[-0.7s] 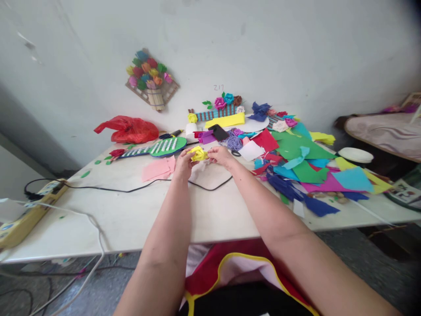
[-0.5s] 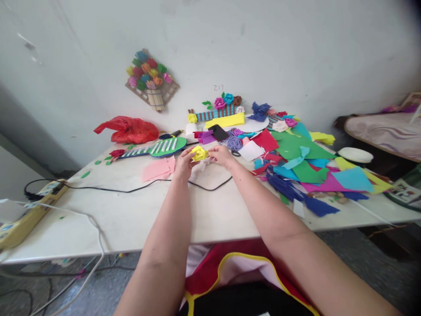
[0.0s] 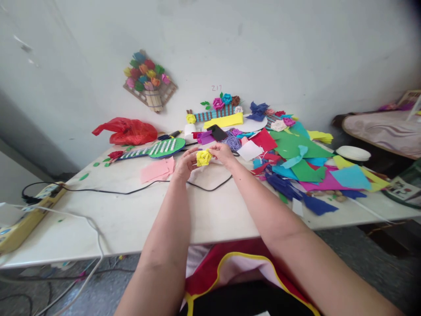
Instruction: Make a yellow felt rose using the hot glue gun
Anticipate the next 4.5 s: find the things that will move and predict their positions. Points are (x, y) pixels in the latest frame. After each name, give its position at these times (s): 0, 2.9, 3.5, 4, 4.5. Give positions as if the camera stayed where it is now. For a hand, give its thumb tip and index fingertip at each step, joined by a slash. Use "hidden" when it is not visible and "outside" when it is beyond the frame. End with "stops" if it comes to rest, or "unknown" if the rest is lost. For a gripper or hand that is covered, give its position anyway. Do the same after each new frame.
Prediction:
yellow felt rose: (204, 158) (198, 164) (200, 165) stops
left hand: (197, 154)/(198, 150) (197, 156)/(195, 157) (200, 157)/(199, 158) (201, 158)/(200, 159) unknown
right hand: (208, 151)/(208, 152) (209, 149)/(206, 151) (201, 156)/(198, 155) stops

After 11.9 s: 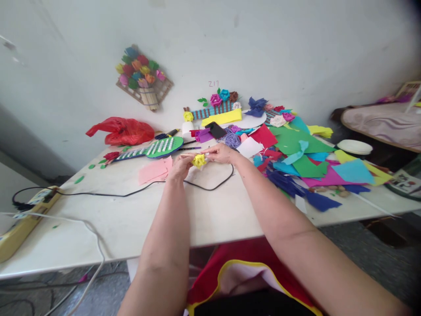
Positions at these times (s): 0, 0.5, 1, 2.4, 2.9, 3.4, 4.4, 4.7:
yellow felt rose: (199, 161) (198, 159) (199, 159) (198, 156) (197, 155) (196, 154) (194, 152) (193, 151)
right hand: (208, 157)/(200, 154) (206, 156)/(199, 153) (207, 154)/(200, 152) (206, 152)/(200, 148) (208, 151)/(208, 152) (219, 151)/(224, 155) (222, 151)/(221, 147) (216, 163)/(213, 153)

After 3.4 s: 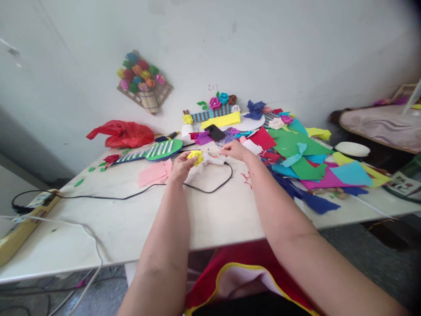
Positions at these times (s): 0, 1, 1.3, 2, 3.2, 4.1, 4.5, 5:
white hot glue gun: (206, 162) (206, 162) (204, 161) (220, 141) stops
right hand: (218, 154)/(223, 157) (221, 153)/(220, 149) (215, 165)/(213, 155) (216, 149)/(218, 151) (213, 153)/(222, 157) stops

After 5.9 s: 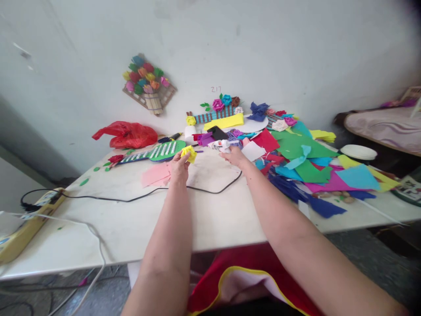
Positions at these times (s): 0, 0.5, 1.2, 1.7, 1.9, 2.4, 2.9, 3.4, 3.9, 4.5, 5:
yellow felt rose: (189, 154) (188, 154) (189, 155) (196, 154) (195, 154) (199, 158) (204, 157) (205, 157) (207, 158) stops
white hot glue gun: (223, 147) (206, 162) (200, 168) stops
left hand: (190, 153)/(186, 149) (187, 150)/(185, 148) (186, 148)/(186, 148) (193, 149)/(193, 149) (193, 150)/(192, 151) (196, 153)/(190, 153) (203, 156)/(197, 152) (204, 157)/(200, 152) (206, 159)/(201, 152) stops
right hand: (219, 155)/(220, 153) (216, 165)/(213, 159) (214, 161)/(214, 157) (201, 158)/(202, 160) (201, 160)/(202, 161) (206, 160)/(205, 161) (211, 154)/(211, 156) (210, 152)/(209, 151) (210, 153)/(206, 155) stops

